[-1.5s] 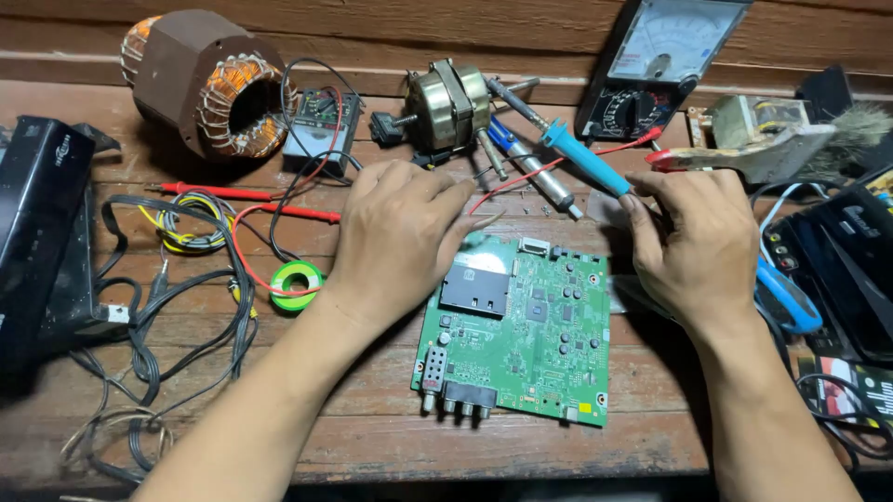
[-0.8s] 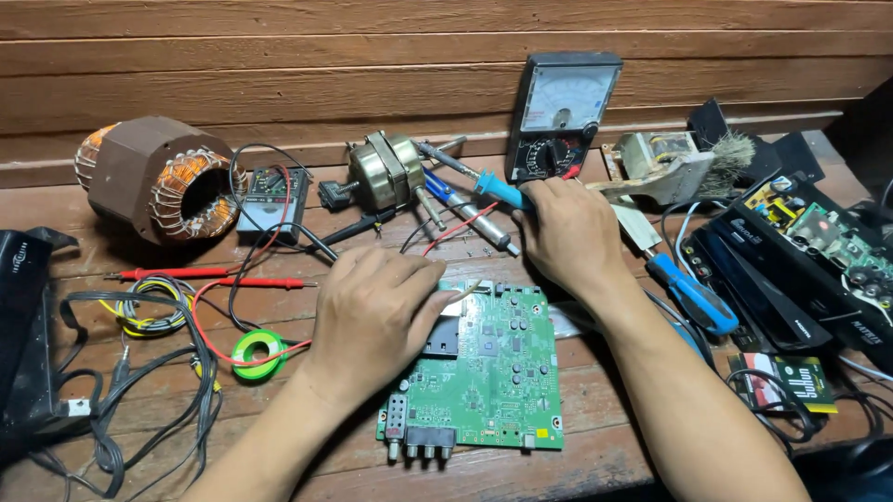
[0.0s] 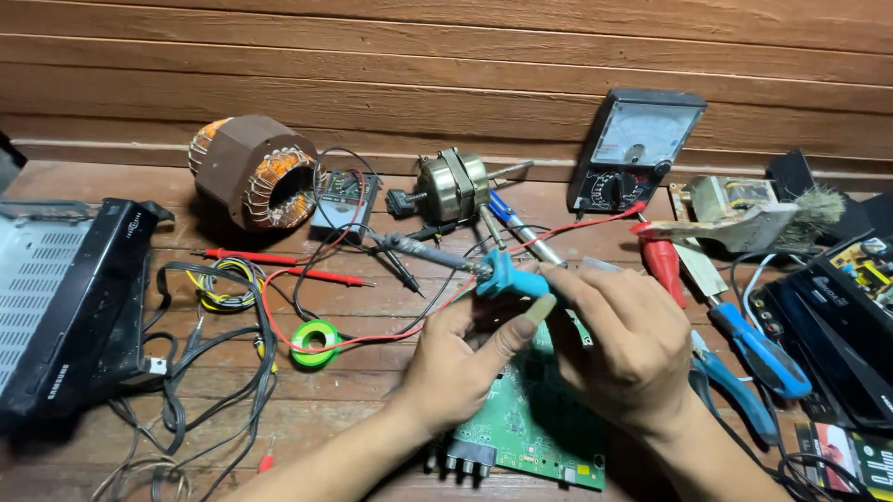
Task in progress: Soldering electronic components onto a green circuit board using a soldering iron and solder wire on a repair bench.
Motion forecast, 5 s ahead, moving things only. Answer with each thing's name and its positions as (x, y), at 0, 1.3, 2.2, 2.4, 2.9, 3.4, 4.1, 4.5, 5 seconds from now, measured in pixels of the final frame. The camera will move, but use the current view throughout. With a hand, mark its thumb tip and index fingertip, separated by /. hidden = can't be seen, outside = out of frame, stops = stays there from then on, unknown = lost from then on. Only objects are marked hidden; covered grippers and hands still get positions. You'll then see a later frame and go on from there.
blue soldering iron: (513, 279) (677, 241) (746, 282) (769, 286) (794, 286) (800, 287) (799, 286) (786, 267) (620, 298)
green solder wire spool: (314, 342) (314, 342) (320, 344) (321, 345) (303, 360) (321, 268) (188, 161) (495, 270) (555, 309)
left hand: (531, 323)/(537, 293) (575, 391)/(583, 372) (384, 330)/(416, 307) (309, 339)/(327, 312) (292, 356)/(323, 338) (307, 275)/(311, 258) (162, 170)/(177, 157) (492, 273)/(498, 245) (540, 312)/(538, 299)
right hand: (556, 307)/(544, 268) (735, 263)/(708, 220) (767, 269)/(742, 259) (781, 270)/(754, 264) (822, 274)/(788, 272) (836, 275)/(805, 271) (826, 282)/(799, 268) (857, 270)/(795, 238) (552, 358)/(592, 326)

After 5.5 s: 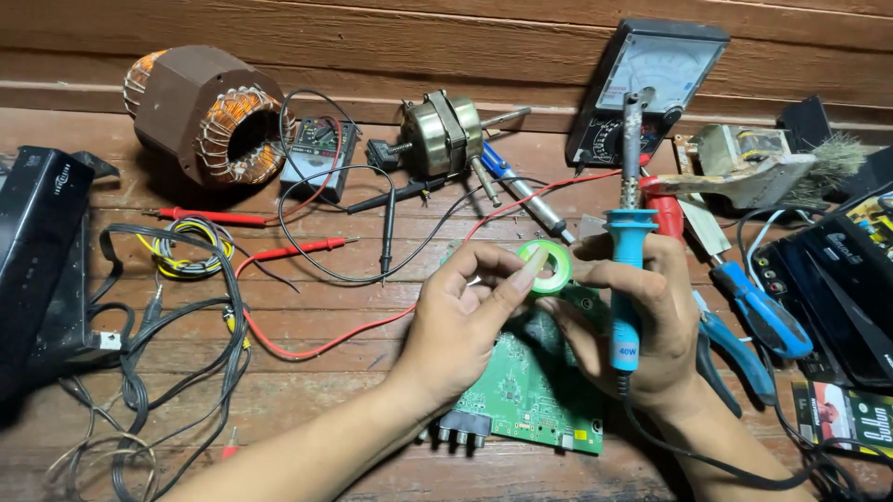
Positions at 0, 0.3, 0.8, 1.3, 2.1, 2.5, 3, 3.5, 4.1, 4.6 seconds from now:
blue soldering iron: (629, 251) (616, 277) (609, 286) (719, 244) (677, 284) (665, 271) (755, 259) (618, 280) (648, 273) (763, 353)
green solder wire spool: (544, 265) (535, 262) (538, 266) (457, 262) (391, 258) (365, 257) stops
left hand: (529, 278)/(523, 273) (527, 275)/(517, 271) (531, 278)/(522, 272) (504, 260)/(483, 202) (489, 317)/(502, 225) (545, 318)/(540, 321) (522, 310)/(504, 324) (536, 297)/(511, 305) (541, 295)/(532, 293) (523, 297)/(501, 306)
right hand: (558, 302)/(598, 273) (548, 310)/(578, 304) (558, 311)/(565, 310) (637, 258)/(654, 263) (601, 306)/(611, 323) (592, 300)/(629, 307) (670, 257)/(721, 281) (571, 311)/(587, 311) (587, 314)/(616, 300) (764, 360)/(753, 321)

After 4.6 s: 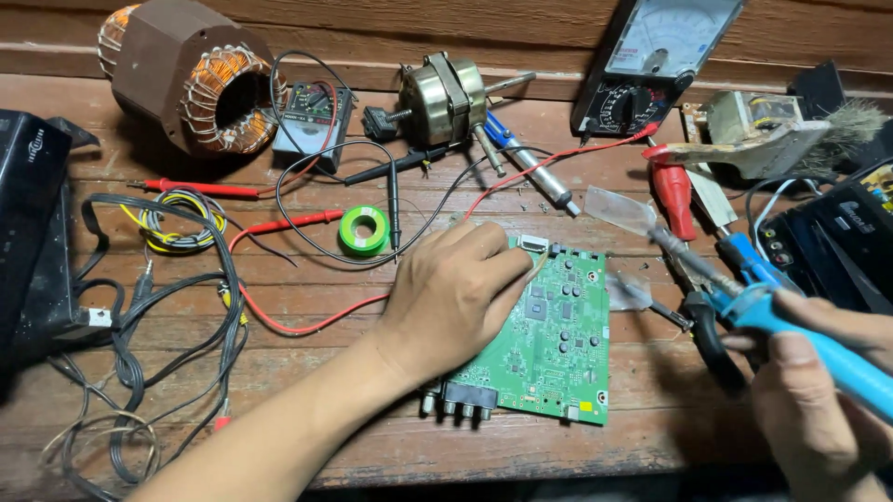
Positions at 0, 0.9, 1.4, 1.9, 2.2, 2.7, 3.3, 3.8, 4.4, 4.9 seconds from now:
blue soldering iron: (774, 321) (702, 321) (702, 319) (703, 310) (704, 309) (708, 299) (711, 305) (710, 297) (711, 305) (711, 312)
left hand: (532, 267)/(510, 276) (532, 283)/(515, 281) (529, 277)/(510, 281) (532, 274)/(511, 280) (529, 278)/(514, 277) (529, 277)/(508, 280) (532, 286)/(516, 282) (524, 282)/(517, 282) (527, 285)/(517, 285) (530, 288)/(518, 289)
right hand: (776, 328)/(764, 290) (714, 316)/(692, 303) (715, 311)/(695, 299) (720, 300)/(699, 293) (716, 302)/(699, 291) (721, 288)/(701, 284) (723, 282)/(717, 305) (719, 281)/(717, 292) (717, 295)/(702, 292) (716, 302)/(702, 294)

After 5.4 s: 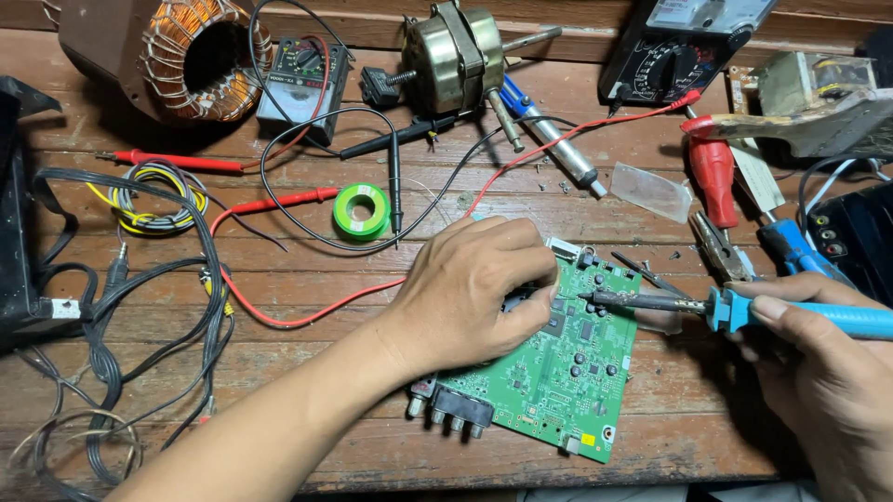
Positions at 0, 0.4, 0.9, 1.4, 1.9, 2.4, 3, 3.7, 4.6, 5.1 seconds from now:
blue soldering iron: (749, 311) (749, 311) (757, 311) (785, 334) (795, 335) (789, 338) (801, 342) (767, 348) (758, 348) (752, 344)
left hand: (552, 288)/(535, 286) (549, 289)/(533, 287) (548, 287)/(534, 287) (546, 287)/(530, 284) (548, 287)/(528, 285) (547, 287)/(528, 285) (550, 293)/(532, 287) (554, 295)/(531, 299) stops
right hand: (760, 302)/(739, 292) (758, 301)/(737, 290) (766, 310)/(758, 290) (803, 351)/(784, 320) (824, 324)/(796, 329) (830, 317)/(792, 321) (840, 324)/(795, 328) (786, 347)/(769, 329) (781, 342)/(762, 329) (778, 337)/(755, 328)

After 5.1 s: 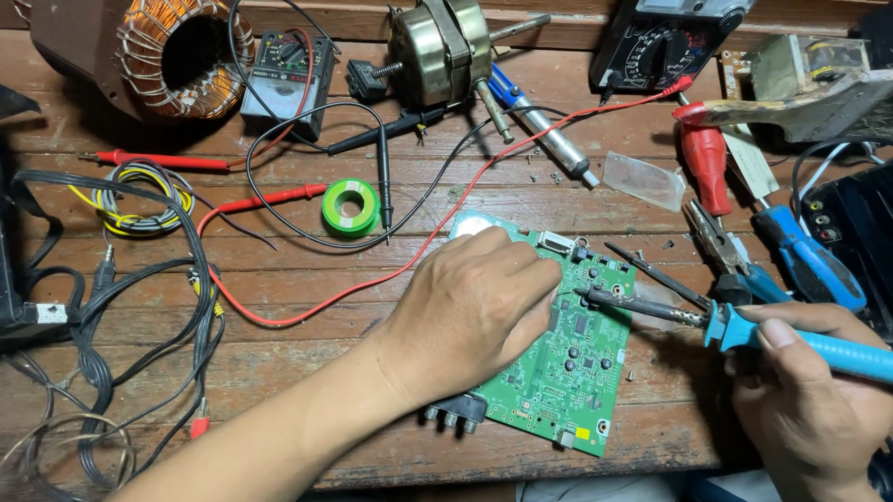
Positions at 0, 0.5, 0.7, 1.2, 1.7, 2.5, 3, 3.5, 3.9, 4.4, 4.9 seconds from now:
right hand: (772, 324)/(749, 316) (772, 309)/(753, 309) (768, 308)/(750, 308) (772, 303)/(745, 311) (772, 306)/(747, 309) (773, 306)/(746, 309) (771, 307)/(746, 310) (764, 318)/(745, 313) (759, 318)/(746, 310) (763, 318)/(749, 312) (766, 317)/(747, 312)

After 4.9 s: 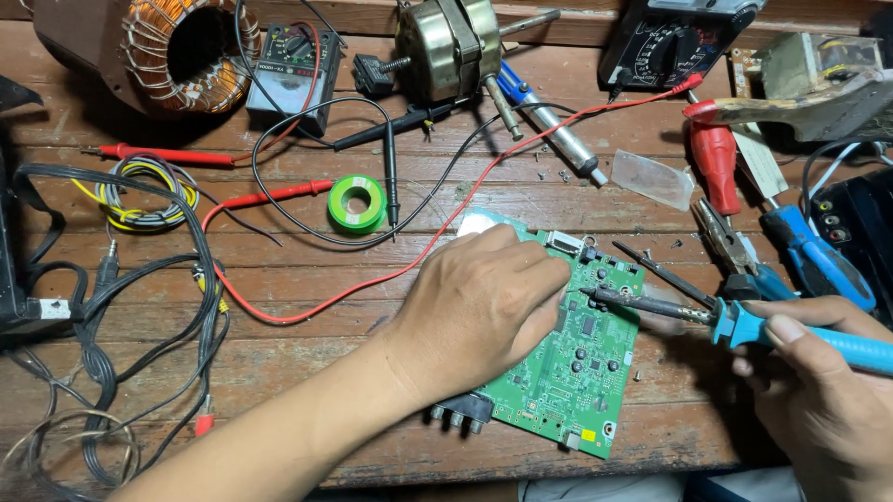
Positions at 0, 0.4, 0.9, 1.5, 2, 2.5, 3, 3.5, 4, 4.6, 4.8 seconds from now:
right hand: (774, 318)/(755, 313) (765, 323)/(752, 316) (770, 314)/(755, 308) (776, 310)/(759, 306) (775, 315)/(758, 312) (775, 311)/(754, 308) (776, 310)/(757, 305) (775, 303)/(759, 310) (773, 306)/(759, 310) (775, 301)/(757, 303) (778, 294)/(761, 301)

